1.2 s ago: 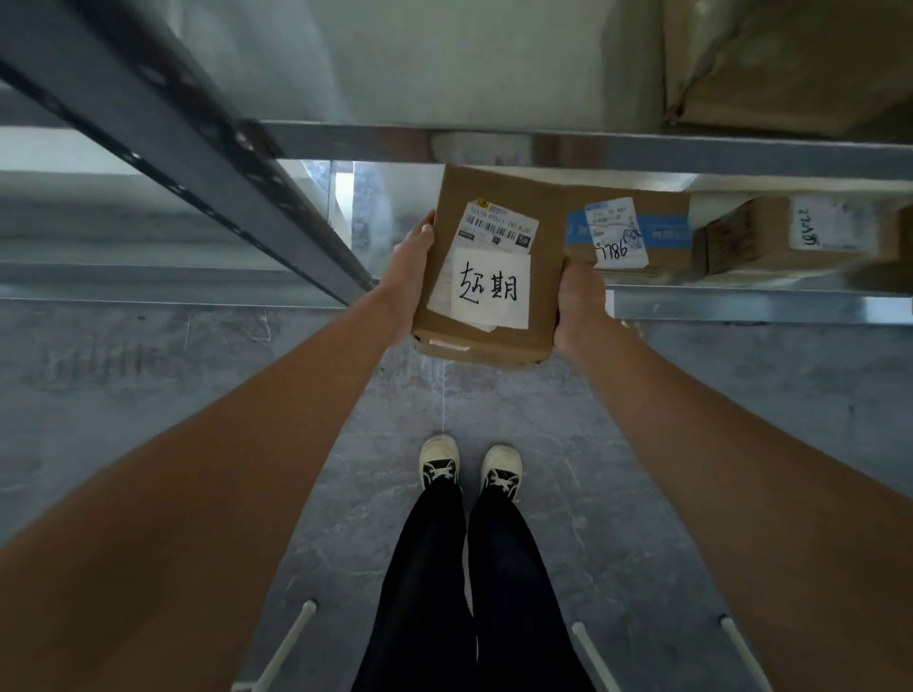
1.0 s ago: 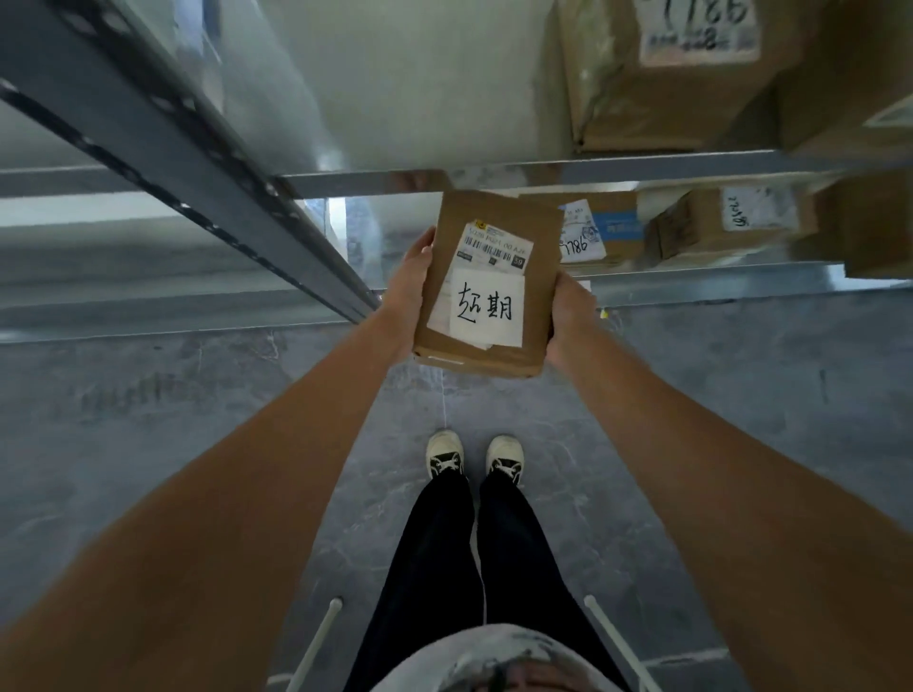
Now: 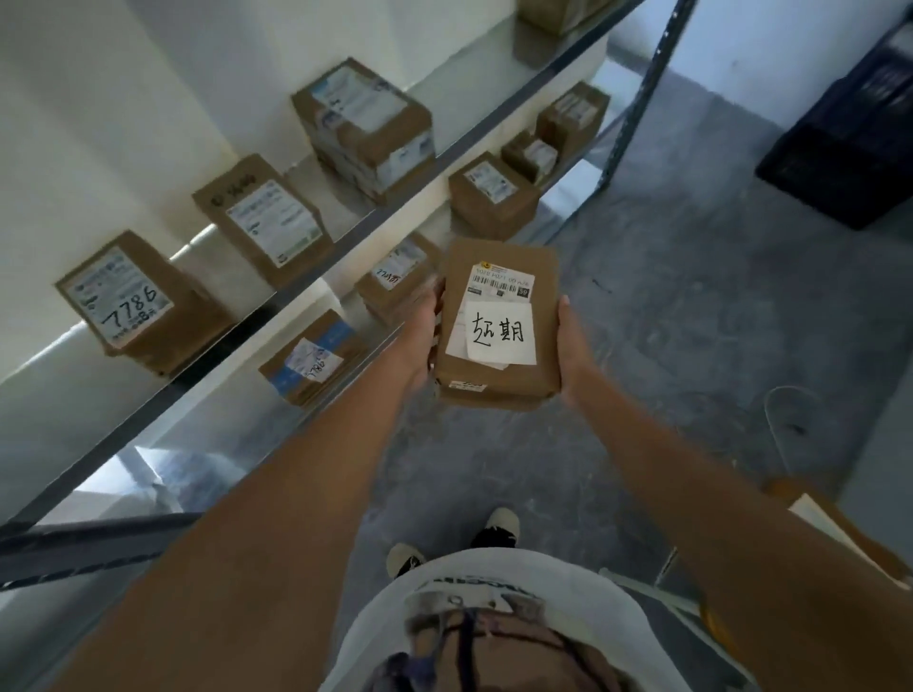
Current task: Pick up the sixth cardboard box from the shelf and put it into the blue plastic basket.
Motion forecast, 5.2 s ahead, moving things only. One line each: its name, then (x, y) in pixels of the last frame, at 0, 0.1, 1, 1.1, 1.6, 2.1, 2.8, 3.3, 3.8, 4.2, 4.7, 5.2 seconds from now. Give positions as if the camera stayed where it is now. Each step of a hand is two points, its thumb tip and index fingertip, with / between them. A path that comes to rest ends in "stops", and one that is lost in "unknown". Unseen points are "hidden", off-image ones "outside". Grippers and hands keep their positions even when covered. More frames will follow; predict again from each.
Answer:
brown cardboard box with handwritten white label: (498, 322) (544, 307) (824, 174) (851, 165) outside outside outside outside outside outside outside outside
left hand: (438, 282)/(474, 300) (492, 259)/(520, 278) (812, 112)/(816, 155) (838, 105)/(846, 146) outside outside outside outside outside outside outside outside
right hand: (558, 301)/(523, 318) (608, 288)/(565, 304) (908, 161)/(851, 174) outside/(882, 164) outside outside outside outside outside outside outside outside

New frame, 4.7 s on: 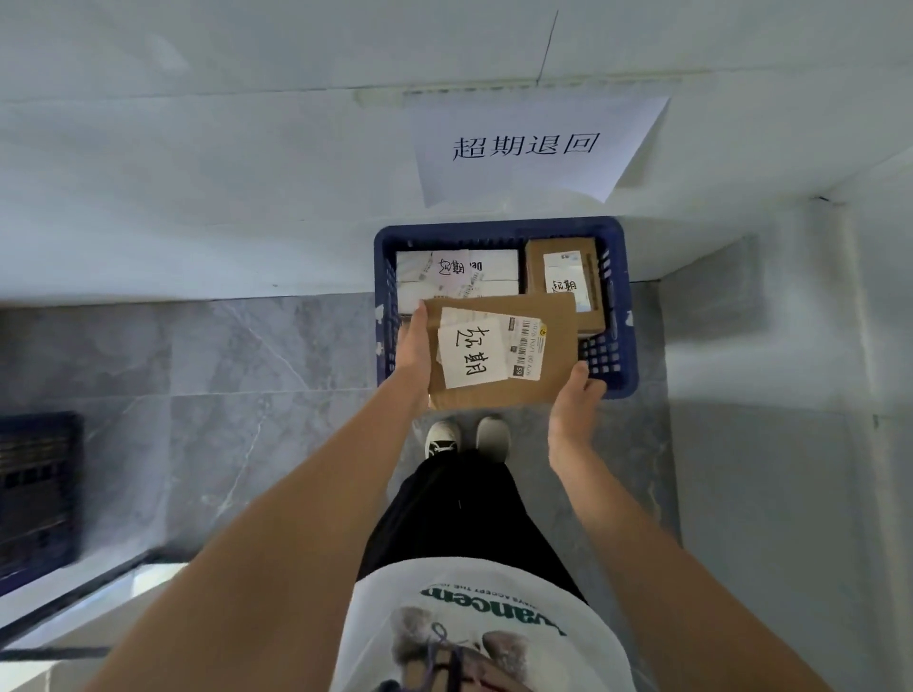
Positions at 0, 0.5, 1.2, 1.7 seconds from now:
brown cardboard box with handwritten white label: (501, 350) (468, 348) (449, 346) (447, 347)
left hand: (423, 300)/(436, 328) (414, 324)/(426, 335) (402, 327)/(403, 328) (402, 332)/(397, 325)
right hand: (583, 365)/(574, 377) (528, 341)/(516, 358) (496, 353)/(488, 365) (494, 352)/(486, 362)

